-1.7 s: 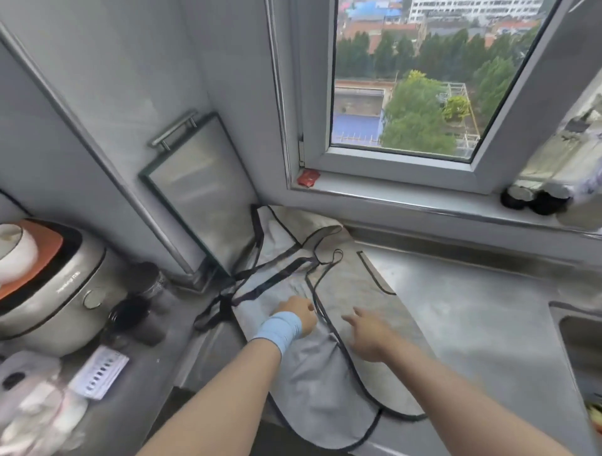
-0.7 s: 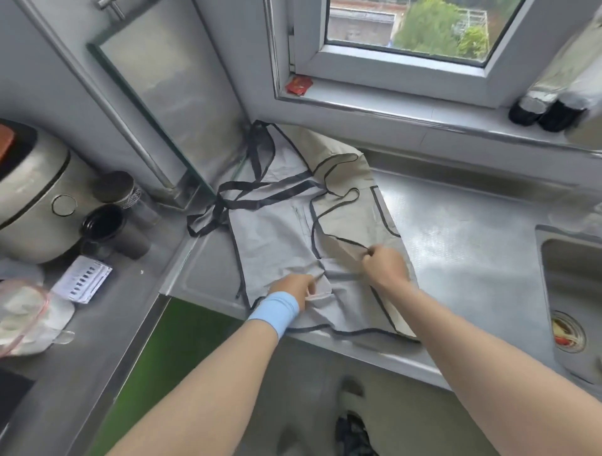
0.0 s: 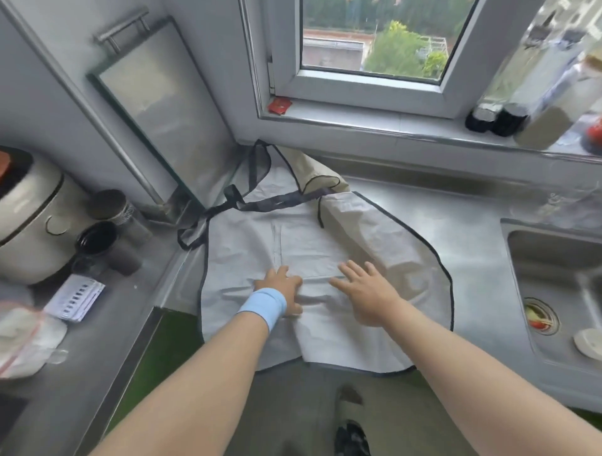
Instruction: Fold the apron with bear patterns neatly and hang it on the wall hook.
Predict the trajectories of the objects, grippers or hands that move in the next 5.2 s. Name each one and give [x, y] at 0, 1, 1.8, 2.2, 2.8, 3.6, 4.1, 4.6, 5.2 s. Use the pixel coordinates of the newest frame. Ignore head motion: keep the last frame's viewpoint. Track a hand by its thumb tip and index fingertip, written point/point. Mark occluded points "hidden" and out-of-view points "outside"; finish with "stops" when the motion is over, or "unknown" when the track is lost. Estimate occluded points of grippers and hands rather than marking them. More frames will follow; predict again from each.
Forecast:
beige bear-print apron with black straps: [315, 268] [304, 279] [333, 286] [311, 280] [315, 265] [419, 307] [507, 295] [402, 220] [349, 163]
left hand: [299, 308]/[299, 282] [262, 329]/[263, 271] [355, 253]/[357, 274] [284, 286]/[279, 270] [327, 288]/[335, 271] [391, 246]/[395, 252] [443, 239]/[449, 231] [350, 199]/[354, 196] [332, 161]/[330, 160]
right hand: [355, 298]/[332, 272] [322, 341]/[317, 282] [363, 264]/[352, 271] [356, 313]/[345, 302] [353, 299]/[360, 303] [418, 285]/[429, 299] [499, 281]/[500, 286] [400, 189]/[393, 183] [362, 144]/[362, 153]

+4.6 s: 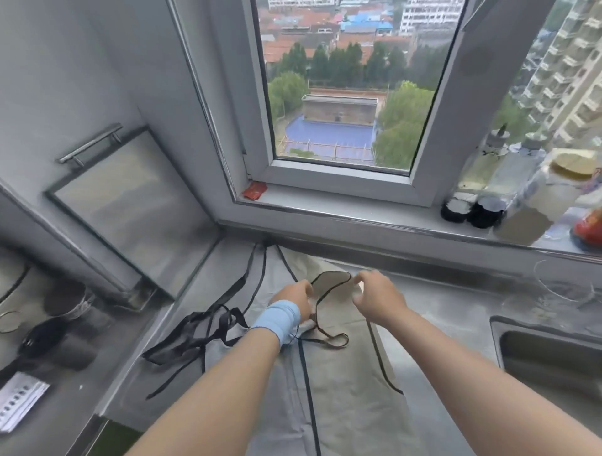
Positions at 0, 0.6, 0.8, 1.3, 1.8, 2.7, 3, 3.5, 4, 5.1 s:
beige bear-print apron with black straps: [315, 371] [307, 328] [312, 316] [299, 346] [300, 357] [286, 361] [277, 367] [270, 368] [274, 395] [350, 398]
left hand: [306, 300]/[313, 294] [298, 249]/[298, 246] [298, 216]/[299, 213] [285, 293]/[293, 295] [289, 327]/[275, 294] [262, 368]/[253, 325] [229, 381]/[222, 352] [181, 441]/[155, 437] [258, 423]/[276, 373] [321, 421]/[325, 393]
right hand: [359, 291]/[354, 281] [327, 234]/[329, 242] [334, 228]/[332, 231] [320, 314]/[316, 299] [316, 314]/[316, 289] [281, 381]/[281, 365] [264, 389]/[268, 353] [264, 432]/[263, 387] [277, 353]/[269, 372] [364, 419]/[358, 406]

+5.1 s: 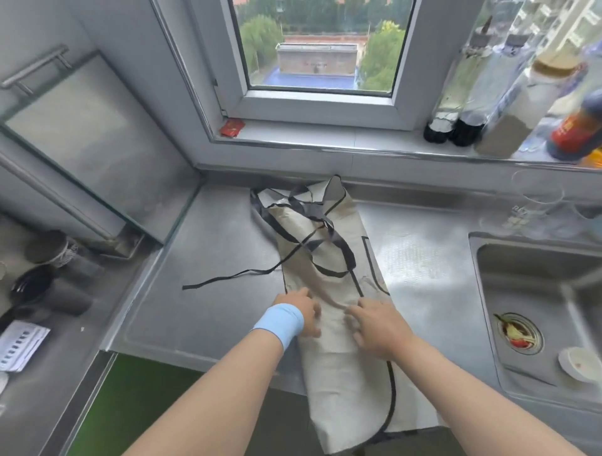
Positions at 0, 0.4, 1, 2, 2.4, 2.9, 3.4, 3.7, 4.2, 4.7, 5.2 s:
beige bear-print apron with black straps: [343, 310] [333, 299] [311, 266] [297, 257] [305, 260] [305, 263] [312, 271] [312, 284] [306, 302] [298, 305] [278, 304]
left hand: [318, 331]/[319, 310] [290, 254]/[302, 253] [268, 196]/[263, 200] [254, 167]/[254, 168] [272, 247]/[268, 247] [280, 239]/[276, 240] [285, 236]/[292, 225] [275, 282]/[260, 277] [258, 300]/[252, 294] [276, 393]/[271, 397] [276, 379]/[277, 346]
right hand: [356, 325]/[350, 317] [348, 233]/[339, 233] [277, 200]/[273, 201] [290, 189]/[298, 197] [307, 176]/[318, 147] [323, 208]/[318, 214] [357, 237]/[330, 224] [345, 262]/[314, 247] [347, 319]/[328, 298] [304, 424]/[297, 365] [319, 374]/[304, 364]

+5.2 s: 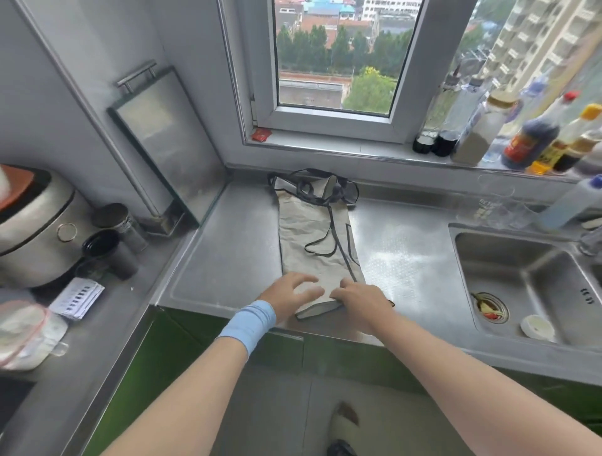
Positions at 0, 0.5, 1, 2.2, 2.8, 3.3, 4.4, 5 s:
beige bear-print apron with black straps: [318, 249] [317, 243] [313, 235] [313, 250] [311, 242] [311, 242] [309, 247] [313, 237]
left hand: [323, 291]/[317, 279] [282, 249]/[298, 251] [307, 248]/[309, 232] [292, 209]/[294, 205] [290, 205]/[292, 208] [280, 197]/[275, 201] [295, 232]/[297, 222] [300, 195]/[302, 196]
right hand: [346, 303]/[334, 299] [363, 256]/[362, 258] [332, 216]/[322, 203] [338, 203]/[330, 201] [331, 182]/[328, 183] [307, 206]/[298, 204] [338, 223]/[326, 218] [351, 184]/[352, 186]

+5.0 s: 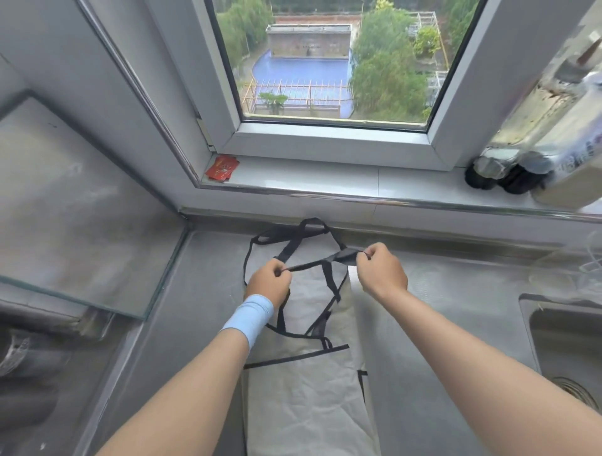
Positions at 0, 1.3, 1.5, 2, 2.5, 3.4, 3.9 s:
beige bear-print apron with black straps: [306, 357] [300, 345] [301, 346] [303, 374] [298, 394] outside [287, 415]
left hand: [284, 275]/[287, 276] [276, 279]/[286, 274] [254, 272]/[262, 264] [283, 339]/[286, 335] outside outside [241, 377]/[249, 345]
right hand: [365, 255]/[365, 256] [333, 254]/[320, 238] [339, 285]/[333, 282] [315, 362]/[314, 357] outside outside [322, 361]/[314, 348]

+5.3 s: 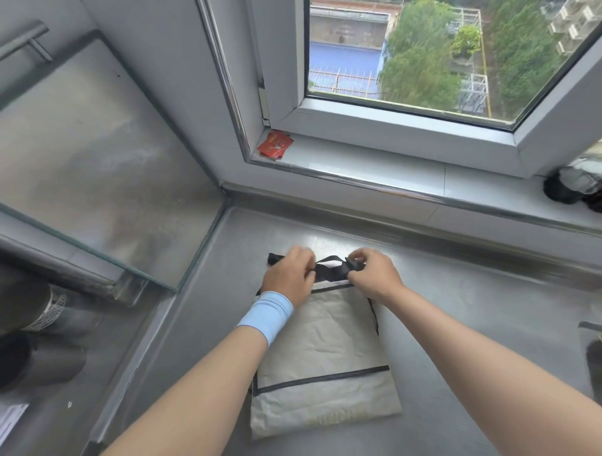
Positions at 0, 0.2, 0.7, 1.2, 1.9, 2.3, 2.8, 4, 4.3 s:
beige bear-print apron with black straps: [325, 348] [326, 349] [321, 351] [318, 346] [319, 361] [318, 340] [325, 320] [315, 325] [315, 313]
left hand: [310, 271]/[309, 266] [318, 309]/[322, 284] [298, 302]/[301, 291] [288, 335]/[289, 328] [281, 403]/[274, 400] [280, 344]/[281, 339] [305, 302]/[300, 294] [281, 339]/[296, 325] [297, 352]/[290, 325]
right hand: [352, 274]/[348, 261] [333, 282]/[337, 271] [339, 275]/[327, 260] [337, 362]/[328, 328] [352, 384]/[372, 388] [367, 333]/[359, 332] [364, 304]/[371, 305] [335, 361]/[332, 326] [339, 318]/[352, 321]

